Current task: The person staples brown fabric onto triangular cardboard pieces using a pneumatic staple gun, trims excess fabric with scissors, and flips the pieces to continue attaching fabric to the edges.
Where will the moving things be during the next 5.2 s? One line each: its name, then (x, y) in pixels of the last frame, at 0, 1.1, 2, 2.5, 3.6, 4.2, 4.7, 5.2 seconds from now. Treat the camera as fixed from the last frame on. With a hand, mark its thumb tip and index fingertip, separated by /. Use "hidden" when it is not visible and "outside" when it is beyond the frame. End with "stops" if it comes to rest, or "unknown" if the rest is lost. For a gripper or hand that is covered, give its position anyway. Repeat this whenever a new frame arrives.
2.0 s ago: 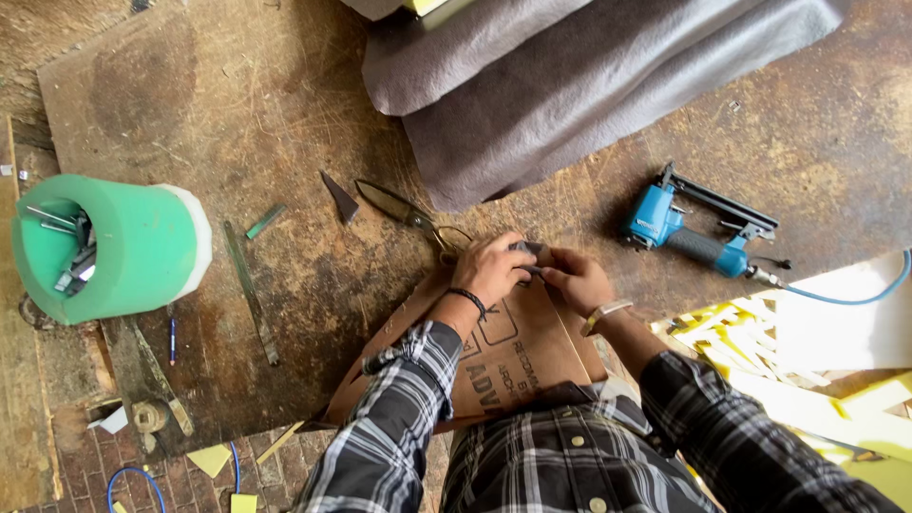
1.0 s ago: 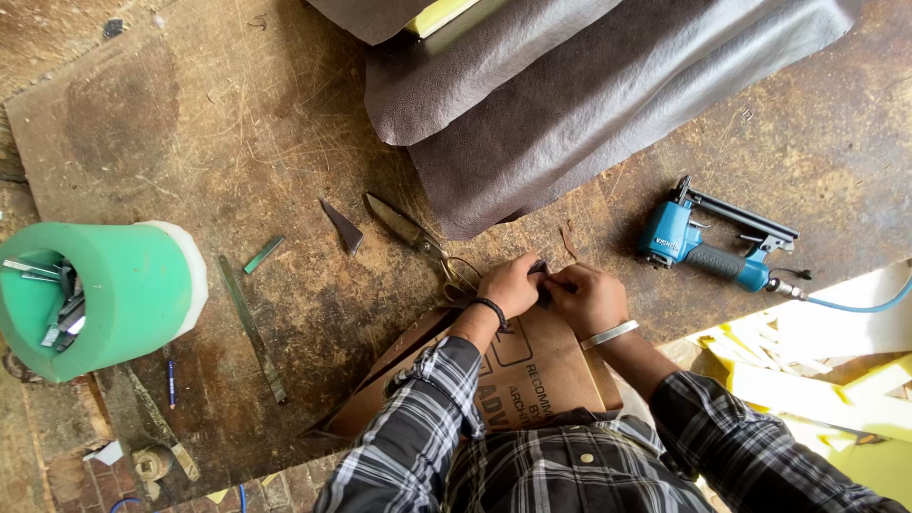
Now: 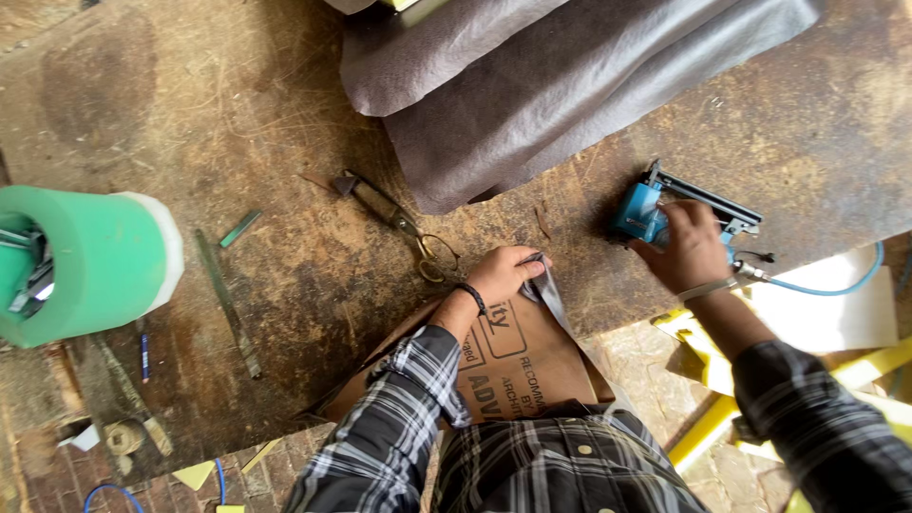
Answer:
triangular board covered in brown fabric: (506, 359) (514, 372) (513, 368) (493, 357) (482, 353) (477, 309) (448, 288) (455, 296)
blue pneumatic staple gun: (677, 218) (597, 293) (659, 220) (659, 220) (608, 252) (665, 202) stops
left hand: (545, 268)/(550, 264) (541, 270)/(551, 255) (500, 265)/(515, 259) (523, 288)/(535, 279) (543, 306)/(544, 279) (510, 252)/(483, 220) (575, 259)/(574, 257) (572, 252)/(572, 257)
right hand: (629, 244)/(659, 200) (629, 306)/(613, 280) (538, 271)/(535, 270) (570, 268)/(571, 250) (585, 268)/(606, 269) (643, 235)/(642, 227) (565, 276)/(561, 277) (574, 267)/(569, 264)

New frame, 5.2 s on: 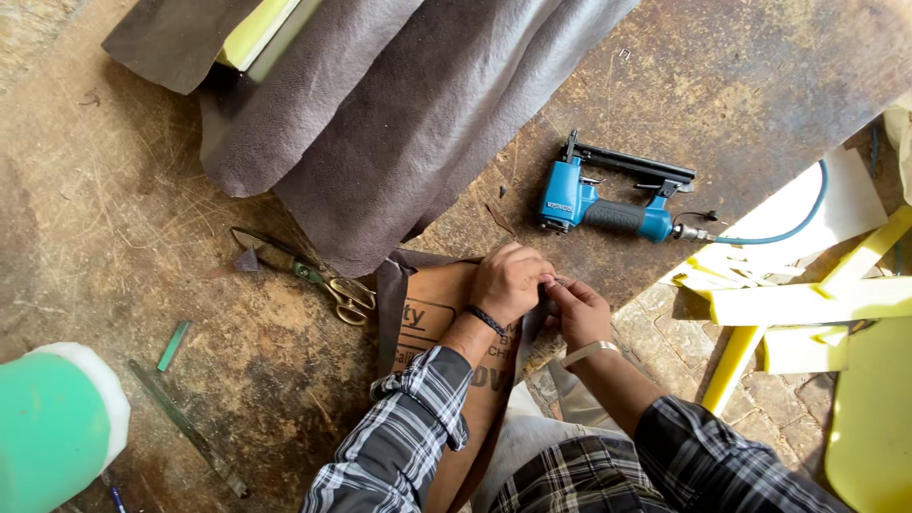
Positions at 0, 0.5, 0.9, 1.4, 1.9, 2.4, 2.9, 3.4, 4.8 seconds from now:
triangular board covered in brown fabric: (445, 349) (455, 362) (461, 359) (460, 350) (462, 352) (460, 359) (483, 349) (479, 314) (473, 387)
blue pneumatic staple gun: (608, 194) (608, 194) (608, 180) (597, 250) (593, 247) (633, 181) (654, 185) stops
left hand: (543, 269)/(545, 275) (537, 304)/(543, 268) (532, 305)/(540, 277) (534, 301)/(538, 277) (534, 299)/(539, 281) (534, 305)/(545, 288) (433, 413)/(391, 418) (466, 414)/(467, 410) (425, 293)/(437, 234)
right hand: (552, 279)/(546, 276) (551, 280)/(554, 268) (619, 208)/(609, 154) (623, 266)/(615, 247) (627, 254)/(633, 242) (635, 217)/(622, 167) (552, 282)/(561, 262) (490, 180)/(499, 154) (449, 340)/(471, 211)

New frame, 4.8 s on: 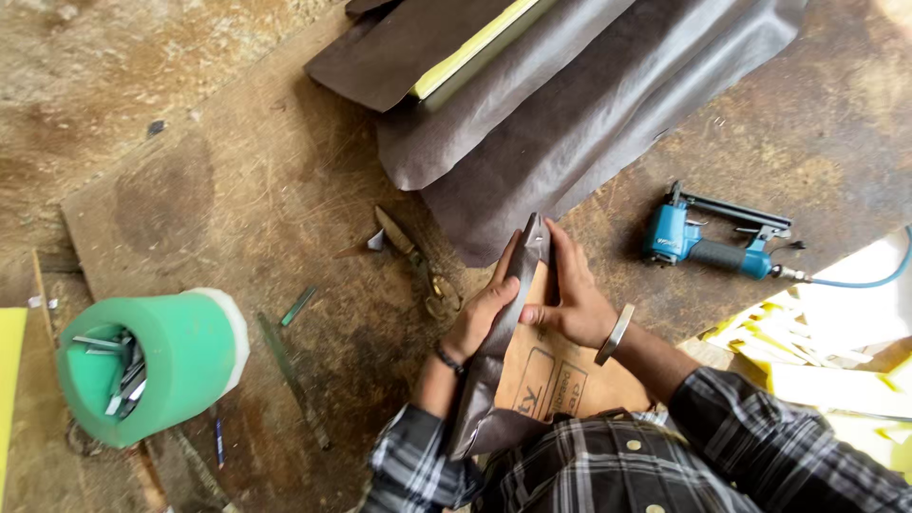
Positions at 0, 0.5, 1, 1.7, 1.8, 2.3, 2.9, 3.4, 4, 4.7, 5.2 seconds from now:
triangular board covered in brown fabric: (534, 363) (563, 342) (570, 337) (570, 339) (568, 335) (541, 319) (554, 347) (550, 353) (547, 352) (574, 297) (572, 284)
blue pneumatic staple gun: (710, 235) (710, 235) (644, 225) (595, 240) (588, 234) (582, 328) (556, 269) (559, 294) (564, 316) (717, 221) (741, 222)
left hand: (509, 273)/(521, 233) (517, 279)/(514, 225) (526, 274)/(524, 225) (538, 276)/(531, 215) (539, 284)/(528, 216) (471, 310)/(496, 278) (506, 335)/(495, 279) (512, 388)/(493, 300) (516, 388)/(502, 308) (519, 376)/(510, 351) (542, 387)/(524, 385)
right hand: (519, 320)/(550, 220) (654, 263)/(685, 196) (641, 256)/(654, 251) (603, 267)/(603, 258) (601, 275)/(606, 268) (603, 357)/(632, 357) (563, 309)/(582, 310) (549, 342)/(564, 333) (564, 370)/(572, 353) (706, 274)/(744, 285) (770, 259)/(763, 212)

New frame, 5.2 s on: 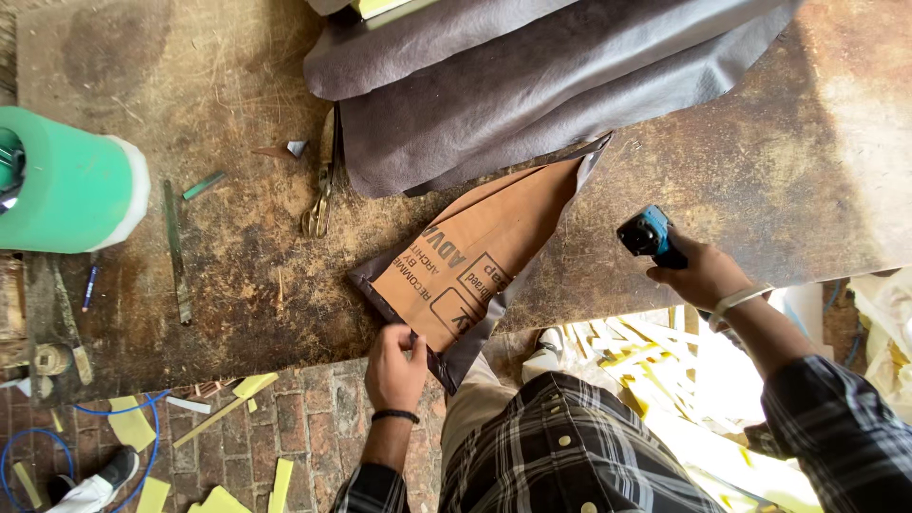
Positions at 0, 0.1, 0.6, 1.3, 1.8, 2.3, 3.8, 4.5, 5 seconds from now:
triangular board covered in brown fabric: (477, 254) (482, 253) (481, 280) (508, 250) (506, 239) (498, 253) (501, 273) (513, 292) (511, 269)
blue pneumatic staple gun: (658, 245) (665, 239) (686, 232) (686, 232) (686, 232) (677, 220) (638, 158) (638, 158) (648, 162)
left hand: (420, 337)/(406, 332) (439, 307)/(418, 288) (457, 267)/(427, 251) (532, 144)/(547, 138) (560, 161)/(558, 123) (547, 173)/(555, 126) (521, 202)/(520, 193) (586, 194)/(574, 153) (541, 217)/(546, 167)
right hand: (651, 277)/(664, 235) (657, 267)/(669, 223) (552, 267)/(551, 246) (571, 166)/(555, 167) (569, 154)/(553, 161) (639, 222)/(672, 168) (573, 185)/(549, 211) (581, 216)/(564, 213) (623, 225)/(668, 168)

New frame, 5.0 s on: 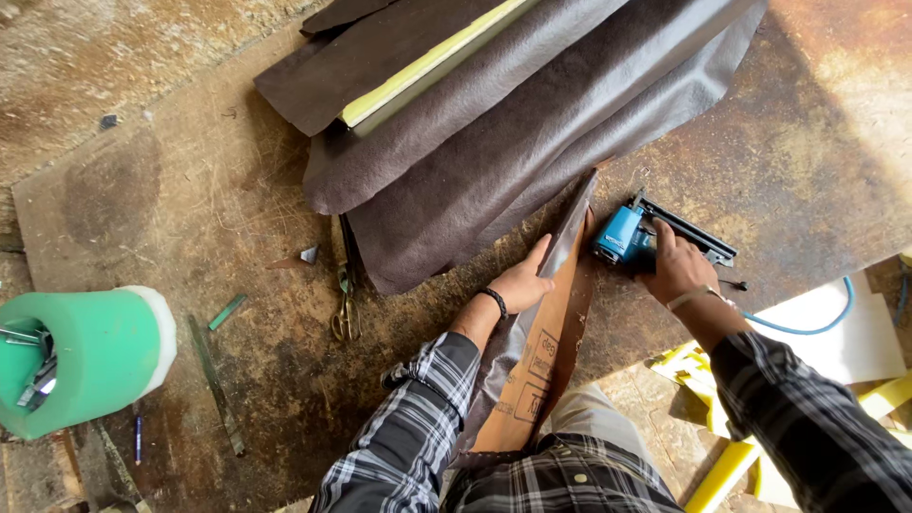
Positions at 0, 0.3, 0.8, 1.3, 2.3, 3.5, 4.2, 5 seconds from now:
triangular board covered in brown fabric: (530, 342) (524, 347) (525, 350) (524, 348) (531, 349) (531, 360) (527, 375) (563, 424)
blue pneumatic staple gun: (651, 239) (628, 252) (609, 285) (575, 367) (576, 372) (545, 420) (610, 366) (726, 289)
left hand: (550, 286)/(544, 233) (546, 287)/(542, 234) (541, 300)/(536, 239) (511, 320)/(518, 283) (515, 356)/(519, 285) (477, 357)/(490, 329) (410, 374)/(451, 335) (572, 495)/outside
right hand: (632, 278)/(664, 215) (624, 273)/(635, 278) (601, 306)/(611, 309) (585, 383)/(607, 384) (582, 382)/(594, 379) (553, 435)/(571, 424) (619, 393)/(631, 379) (599, 385)/(568, 347)

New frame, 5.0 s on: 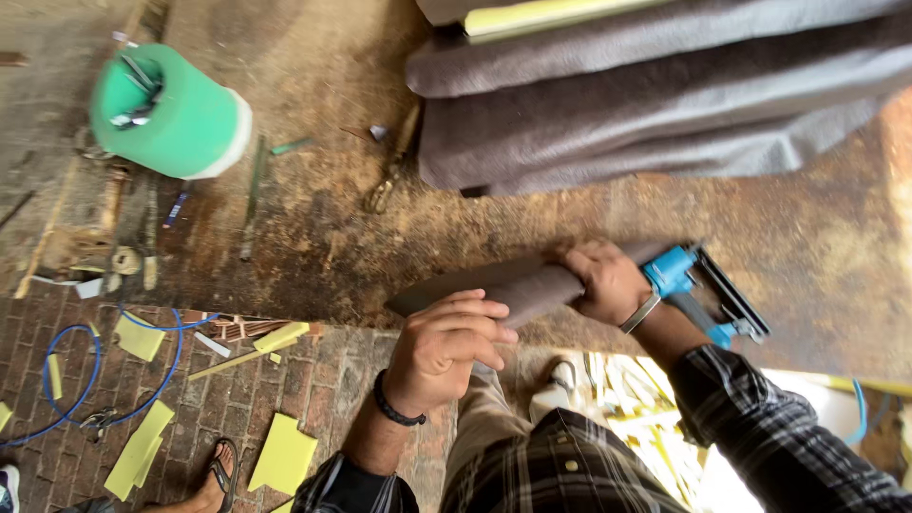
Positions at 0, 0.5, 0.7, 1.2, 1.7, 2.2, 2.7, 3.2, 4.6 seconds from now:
triangular board covered in brown fabric: (513, 292) (549, 219) (554, 244) (568, 219) (560, 243) (549, 234) (548, 230) (542, 297) (526, 345)
blue pneumatic staple gun: (698, 295) (698, 295) (698, 295) (698, 295) (698, 295) (698, 295) (698, 295) (717, 285) (661, 254)
left hand: (493, 327)/(502, 347) (489, 323)/(501, 259) (524, 335)/(520, 276) (531, 311)/(512, 254) (559, 164)/(577, 142) (550, 171)/(556, 142) (539, 234)/(514, 178) (527, 277)/(512, 225) (516, 319)/(508, 265)
right hand: (558, 296)/(549, 249) (569, 252)/(544, 243) (566, 281)/(544, 282) (659, 198)/(620, 196) (606, 197)/(590, 206) (593, 188)/(579, 198) (555, 204)/(561, 204) (696, 320)/(726, 284) (656, 280)/(674, 252)

